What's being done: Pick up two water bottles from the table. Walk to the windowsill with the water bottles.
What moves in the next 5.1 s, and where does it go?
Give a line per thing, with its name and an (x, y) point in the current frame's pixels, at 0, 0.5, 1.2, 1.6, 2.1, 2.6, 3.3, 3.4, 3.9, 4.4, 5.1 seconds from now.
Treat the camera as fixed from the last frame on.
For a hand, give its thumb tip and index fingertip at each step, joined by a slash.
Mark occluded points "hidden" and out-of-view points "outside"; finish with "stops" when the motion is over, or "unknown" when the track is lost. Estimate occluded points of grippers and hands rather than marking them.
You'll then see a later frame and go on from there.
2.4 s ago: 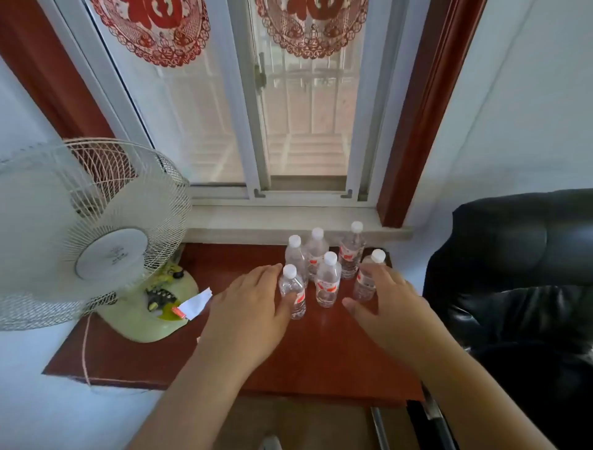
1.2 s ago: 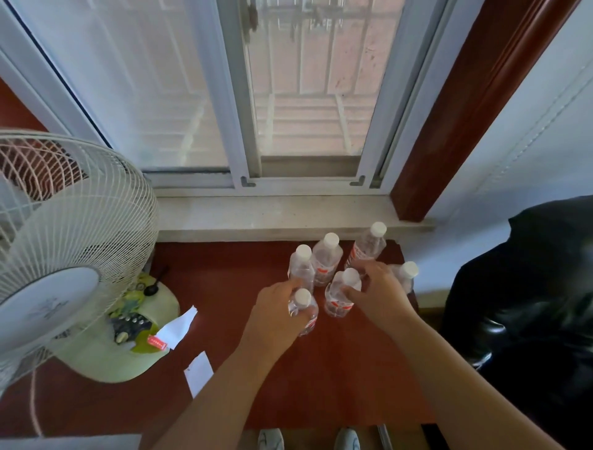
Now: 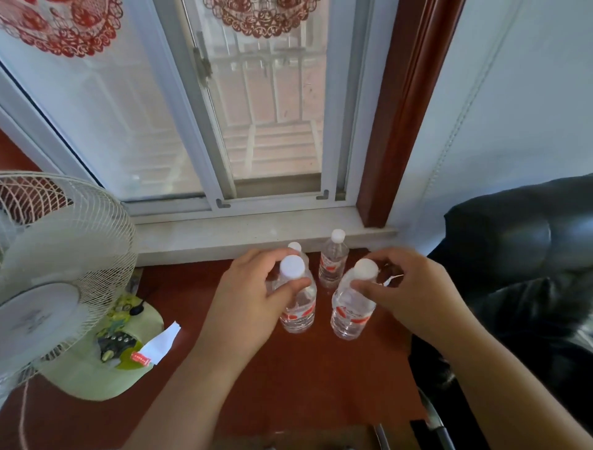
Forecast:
clear water bottle with white cap and red label: (296, 297) (359, 323) outside hidden hidden hidden hidden hidden hidden hidden hidden
clear water bottle with white cap and red label: (354, 302) (420, 353) outside hidden hidden hidden hidden hidden hidden hidden hidden
left hand: (308, 282)/(297, 253) (381, 315)/(377, 269) outside unknown
right hand: (351, 287)/(363, 266) (422, 337)/(445, 317) unknown

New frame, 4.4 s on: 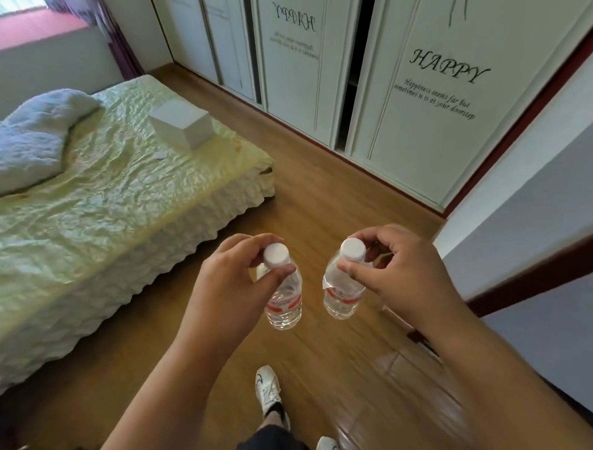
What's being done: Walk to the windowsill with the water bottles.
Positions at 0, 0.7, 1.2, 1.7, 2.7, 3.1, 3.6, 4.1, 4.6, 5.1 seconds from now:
clear water bottle with white cap and red label: (282, 289) (238, 157) (268, 101) (286, 63) (280, 20) (290, 1) (281, 5) outside outside outside
clear water bottle with white cap and red label: (345, 280) (274, 161) (295, 105) (309, 66) (298, 23) (307, 4) outside outside outside outside
left hand: (293, 269)/(286, 243) (251, 146)/(248, 128) (274, 96)/(271, 81) (289, 57)/(285, 46) (285, 17)/(284, 6) outside outside outside outside outside
right hand: (340, 267)/(352, 240) (275, 153)/(288, 138) (293, 104)/(299, 91) (307, 63)/(311, 53) (296, 20)/(301, 10) (304, 2)/outside outside outside outside outside

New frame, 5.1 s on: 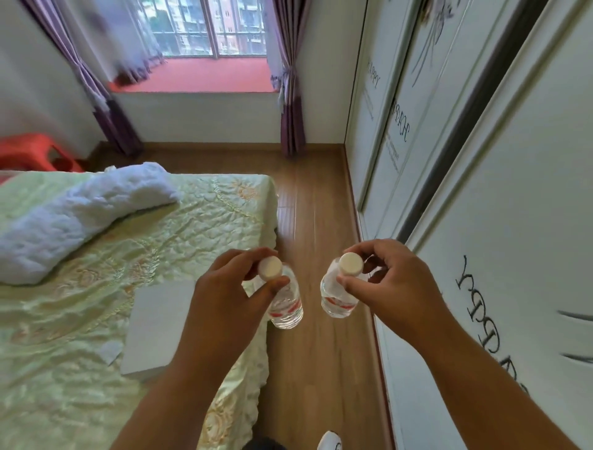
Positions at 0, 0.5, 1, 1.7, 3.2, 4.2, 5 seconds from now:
clear water bottle with white cap and red label: (282, 295) (298, 226) (277, 137) (289, 93) (278, 50) (281, 21) (268, 21)
clear water bottle with white cap and red label: (341, 287) (342, 227) (310, 143) (317, 99) (294, 50) (294, 22) (282, 22)
left hand: (286, 284)/(277, 256) (307, 216)/(301, 198) (285, 132)/(282, 117) (293, 89)/(288, 78) (282, 46)/(279, 43) (280, 18)/(274, 13) (268, 18)/(264, 14)
right hand: (335, 282)/(348, 253) (339, 220)/(350, 200) (310, 141)/(320, 126) (314, 95)/(319, 86) (296, 49)/(299, 41) (291, 21)/(291, 15) (280, 21)/(279, 15)

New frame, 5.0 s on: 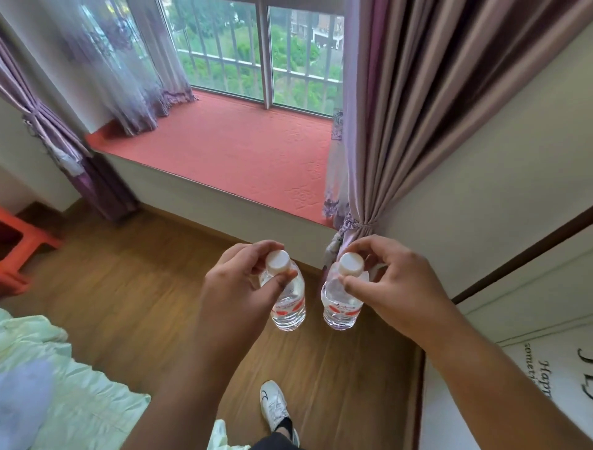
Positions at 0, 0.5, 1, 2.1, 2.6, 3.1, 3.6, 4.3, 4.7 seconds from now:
clear water bottle with white cap and red label: (285, 293) (235, 202) (221, 165) (172, 136) (68, 139) (16, 152) (2, 98) (9, 89) outside
clear water bottle with white cap and red label: (344, 293) (283, 201) (259, 158) (197, 129) (99, 128) (50, 136) (35, 90) (39, 77) (11, 72)
left hand: (291, 274)/(282, 248) (244, 192)/(237, 173) (226, 154)/(216, 139) (171, 127)/(157, 119) (73, 133)/(54, 119) (17, 145)/outside (2, 94)/outside (6, 87)/outside outside
right hand: (339, 281)/(344, 254) (288, 190)/(294, 174) (260, 149)/(260, 135) (195, 124)/(189, 112) (105, 123)/(96, 108) (48, 132)/(39, 118) (32, 88)/(22, 75) (38, 74)/(32, 64) (14, 68)/(11, 58)

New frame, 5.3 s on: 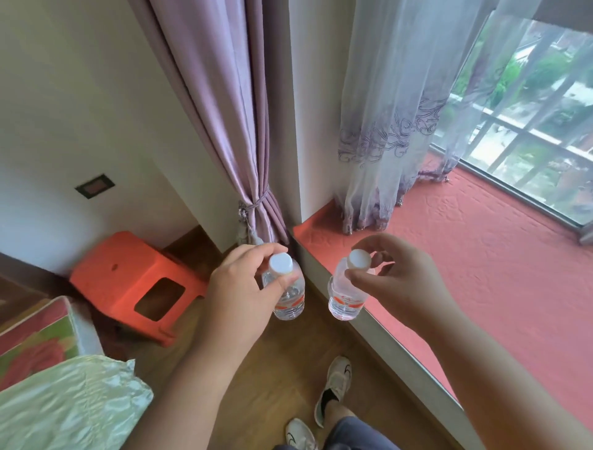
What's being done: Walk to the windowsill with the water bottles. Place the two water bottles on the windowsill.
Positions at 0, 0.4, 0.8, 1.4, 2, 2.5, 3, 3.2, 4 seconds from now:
clear water bottle with white cap and red label: (286, 288) (317, 221) (349, 194) (381, 162) (427, 153) (473, 153) (482, 156) (479, 159) (467, 180)
clear water bottle with white cap and red label: (349, 287) (359, 226) (389, 212) (416, 190) (453, 190) (497, 191) (501, 185) (494, 183) (473, 200)
left hand: (293, 277)/(286, 253) (322, 213)/(319, 190) (355, 184)/(357, 163) (389, 160)/(399, 141) (440, 149)/(452, 131) (485, 144)/(493, 128) (494, 148)/(500, 134) (489, 152)/(495, 142) (472, 173)/(477, 170)
right hand: (353, 274)/(358, 256) (370, 210)/(374, 193) (398, 187)/(404, 174) (427, 167)/(437, 153) (471, 167)/(483, 152) (520, 166)/(530, 153) (519, 164)/(528, 152) (512, 164)/(519, 155) (488, 185)/(488, 179)

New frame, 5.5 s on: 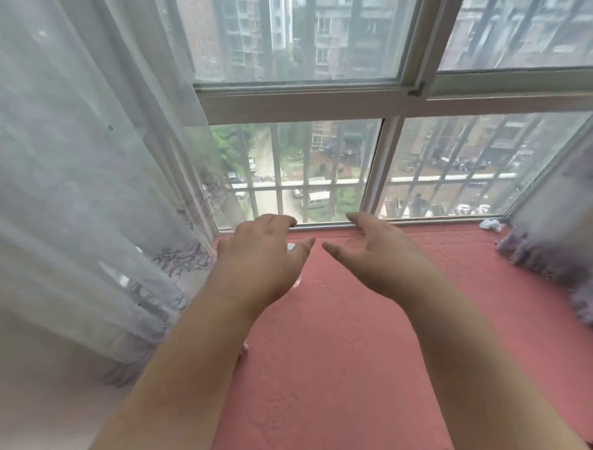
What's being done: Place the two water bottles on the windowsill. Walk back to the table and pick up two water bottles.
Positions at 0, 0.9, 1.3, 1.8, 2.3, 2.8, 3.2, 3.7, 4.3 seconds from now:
left hand: (310, 234)/(294, 217) outside unknown
right hand: (322, 239)/(347, 208) outside unknown

